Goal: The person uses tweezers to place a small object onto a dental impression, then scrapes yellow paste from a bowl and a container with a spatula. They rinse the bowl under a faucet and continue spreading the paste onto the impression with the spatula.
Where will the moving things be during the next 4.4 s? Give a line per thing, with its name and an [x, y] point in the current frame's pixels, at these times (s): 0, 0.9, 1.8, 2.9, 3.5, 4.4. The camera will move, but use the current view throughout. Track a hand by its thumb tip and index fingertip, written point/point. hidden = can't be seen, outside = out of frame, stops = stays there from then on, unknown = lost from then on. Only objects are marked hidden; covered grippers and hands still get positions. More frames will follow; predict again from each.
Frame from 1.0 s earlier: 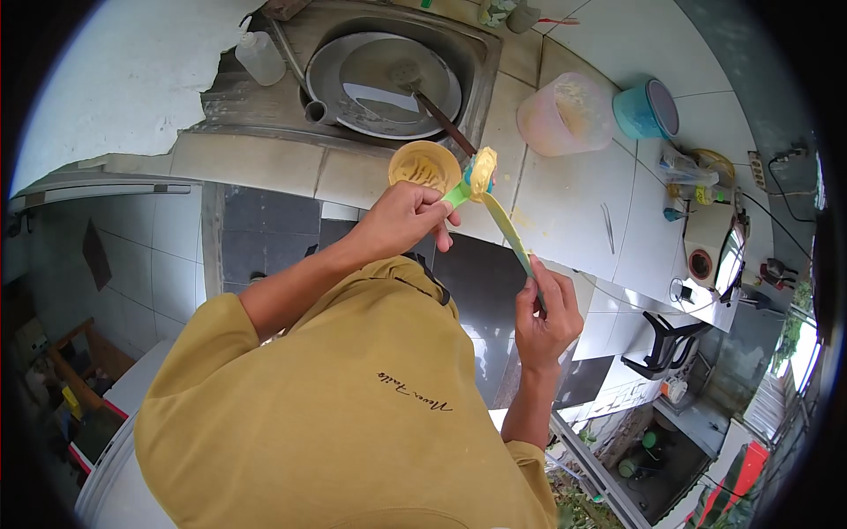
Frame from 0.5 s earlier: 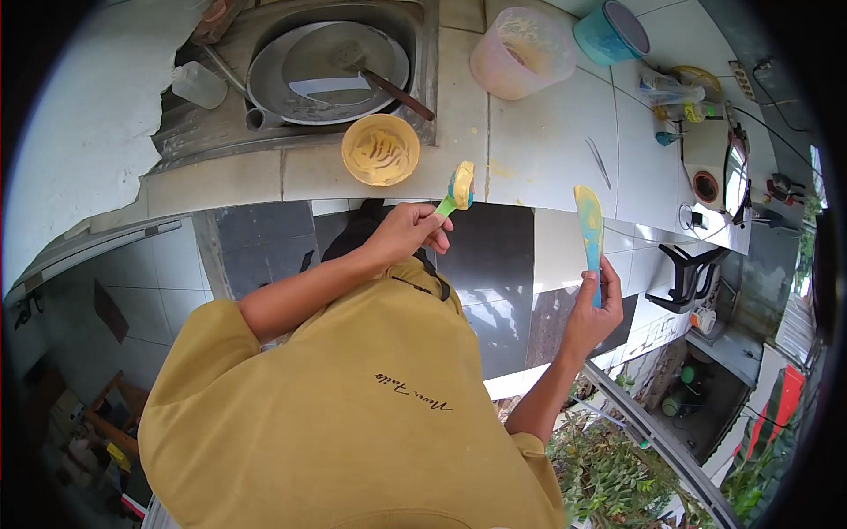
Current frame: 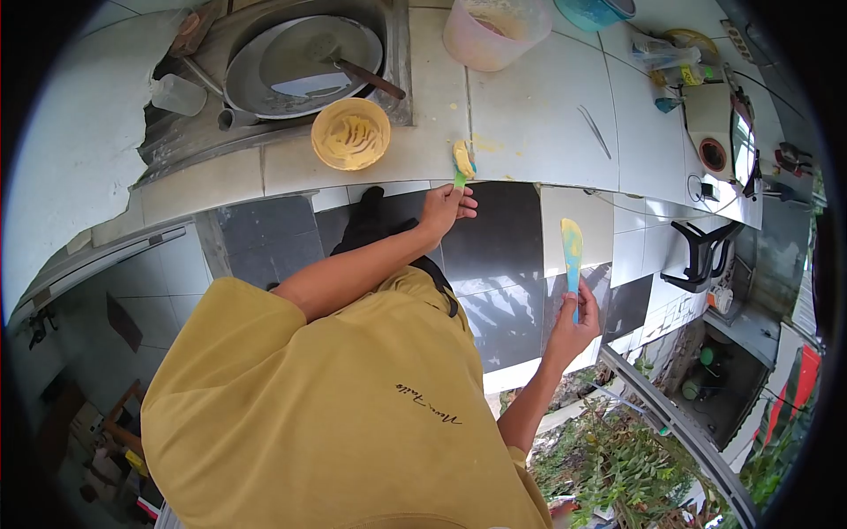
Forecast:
orange mixing bowl: [351, 134] [354, 132] [376, 90] [365, 88] [320, 46] [313, 77]
blue plastic spatula: [573, 262] [475, 192] [383, 113] [355, 157] [390, 130] [429, 116]
left hand: [462, 184]/[470, 191] [325, 122]/[372, 123] [332, 58]/[383, 50] [315, 55]/[356, 44] [265, 46]/[317, 11] [267, 39]/[318, 20]
right hand: [571, 292]/[576, 279] [500, 220]/[497, 206] [430, 146]/[413, 112] [372, 174]/[352, 170] [412, 177]/[409, 144] [465, 135]/[450, 104]

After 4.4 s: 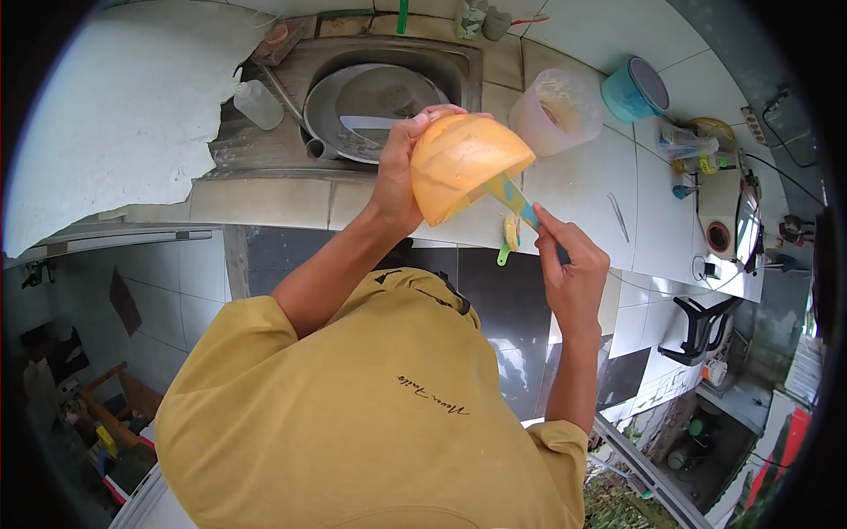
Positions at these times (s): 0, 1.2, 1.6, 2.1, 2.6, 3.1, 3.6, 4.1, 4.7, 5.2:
orange mixing bowl: [466, 164] [434, 202] stops
blue plastic spatula: [521, 208] [585, 280] [591, 294] [594, 324] [593, 292] [557, 228] [499, 217] [482, 226] [470, 228] [472, 220]
green-handled dental impression tray with yellow paste: [510, 235] [510, 235] [510, 235] [514, 237] [518, 256] [468, 234] [397, 218] [386, 219] [384, 220] [375, 211]
left hand: [421, 107]/[462, 107] [416, 182]/[450, 192] [431, 240]/[447, 247] [505, 256]/[507, 258] [482, 248]/[480, 259] [432, 191]/[420, 215] [378, 176]/[379, 205] [374, 177]/[366, 204] [375, 175]/[364, 204] [369, 169]/[358, 198]
right hand: [544, 228]/[539, 203] [588, 302]/[587, 286] [593, 316]/[592, 300] [593, 343]/[594, 328] [598, 313]/[596, 298] [574, 256]/[576, 234] [535, 243]/[533, 213] [534, 255]/[524, 235] [522, 253]/[505, 232] [530, 254]/[513, 230]

